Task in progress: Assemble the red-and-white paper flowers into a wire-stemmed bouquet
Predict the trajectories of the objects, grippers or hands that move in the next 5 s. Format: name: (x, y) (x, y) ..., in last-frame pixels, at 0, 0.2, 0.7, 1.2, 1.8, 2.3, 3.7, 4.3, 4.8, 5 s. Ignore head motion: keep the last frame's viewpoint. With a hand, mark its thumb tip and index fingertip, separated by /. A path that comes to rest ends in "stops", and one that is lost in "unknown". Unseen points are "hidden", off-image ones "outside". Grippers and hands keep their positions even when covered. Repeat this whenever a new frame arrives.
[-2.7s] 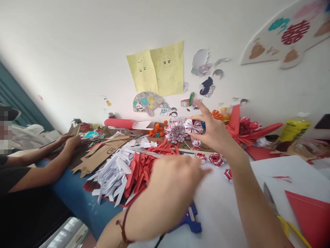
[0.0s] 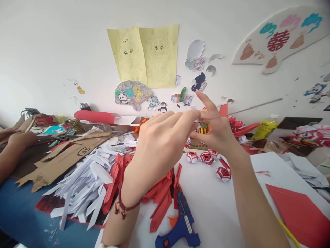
thin wire stem: (242, 110) (240, 103) (218, 125) (199, 143) (255, 107) (226, 115) (215, 123) (212, 118) (215, 113) (215, 117)
left hand: (191, 122)/(196, 122) (194, 122)/(189, 99) (195, 123)/(183, 95) (188, 123)/(182, 98) (188, 129)/(189, 108) (193, 122)/(198, 127) (193, 124)/(196, 125) (190, 123)/(194, 126) (186, 122)/(193, 126) (186, 122)/(194, 125)
right hand: (187, 132)/(199, 91) (187, 127)/(204, 89) (186, 121)/(210, 86) (189, 121)/(202, 90) (185, 131)/(207, 87) (183, 139)/(190, 97) (186, 139)/(191, 99) (187, 136)/(191, 99) stops

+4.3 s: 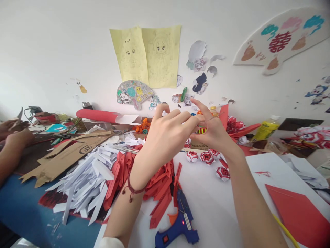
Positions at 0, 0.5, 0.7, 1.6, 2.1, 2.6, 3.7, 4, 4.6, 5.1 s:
thin wire stem: (212, 117) (216, 113) (215, 116) (214, 121) (220, 120) (214, 125) (219, 153) (219, 153) (234, 135) (252, 113)
left hand: (191, 122)/(195, 125) (187, 121)/(194, 125) (187, 121)/(194, 124) (187, 122)/(195, 125) (186, 121)/(191, 128) (187, 122)/(192, 127) (191, 123)/(184, 108) (190, 124)/(184, 110) (190, 125)/(186, 113) (186, 123)/(186, 114)
right hand: (187, 135)/(192, 99) (186, 135)/(192, 99) (186, 135)/(192, 99) (187, 135)/(192, 99) (186, 135)/(190, 99) (187, 133)/(190, 100) (186, 122)/(206, 98) (186, 122)/(205, 98) (186, 121)/(203, 95) (186, 128)/(209, 87)

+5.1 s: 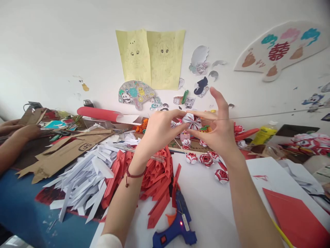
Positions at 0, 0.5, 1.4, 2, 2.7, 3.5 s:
red-and-white folded paper flower: (192, 123) (193, 123) (195, 121) (197, 119) (197, 120) (201, 122)
thin wire stem: (253, 116) (251, 115) (212, 124) hidden hidden hidden
left hand: (188, 124)/(188, 115) (189, 123)/(190, 117) (204, 123)/(197, 127) (203, 122)/(194, 127) (199, 125)/(190, 120) (187, 122)/(183, 125)
right hand: (188, 129)/(212, 90) (189, 131)/(212, 89) (190, 130)/(198, 98) (196, 123)/(192, 114) (195, 123)/(197, 112) (197, 125)/(200, 116)

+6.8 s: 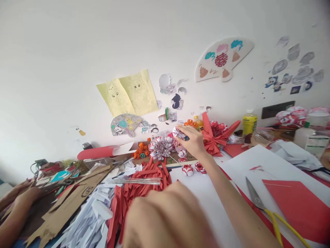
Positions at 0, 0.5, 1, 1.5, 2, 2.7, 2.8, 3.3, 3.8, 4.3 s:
red-and-white folded paper flower: (178, 132) (174, 137) (172, 137) (167, 140) (166, 137) (170, 138) (170, 137) (173, 138) stops
right hand: (177, 135)/(176, 127) (173, 140)/(170, 132) (170, 139)/(168, 132) (167, 140)/(163, 133) (169, 140)/(163, 134) (172, 140)/(166, 133) (172, 140)/(167, 133) (173, 139)/(169, 133) stops

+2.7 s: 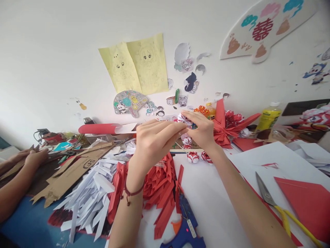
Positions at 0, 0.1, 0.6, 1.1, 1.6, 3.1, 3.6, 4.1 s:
red-and-white folded paper flower: (184, 120) (185, 119) (187, 121) (189, 119) (189, 118) (177, 116) (176, 123) (176, 123)
thin wire stem: hidden hidden hidden hidden hidden (213, 141) (224, 177) (237, 104)
left hand: (183, 130)/(187, 130) (184, 130)/(186, 130) (185, 131)/(188, 133) (185, 138)/(179, 146) (182, 129)/(177, 135) (174, 127)/(182, 126) (164, 119)/(169, 118) (175, 131)/(178, 110)
right hand: (186, 122)/(181, 113) (186, 122)/(182, 113) (186, 122)/(183, 114) (187, 121)/(186, 111) (186, 120)/(185, 111) (179, 124)/(178, 105) (172, 130)/(177, 100) (172, 131)/(181, 97)

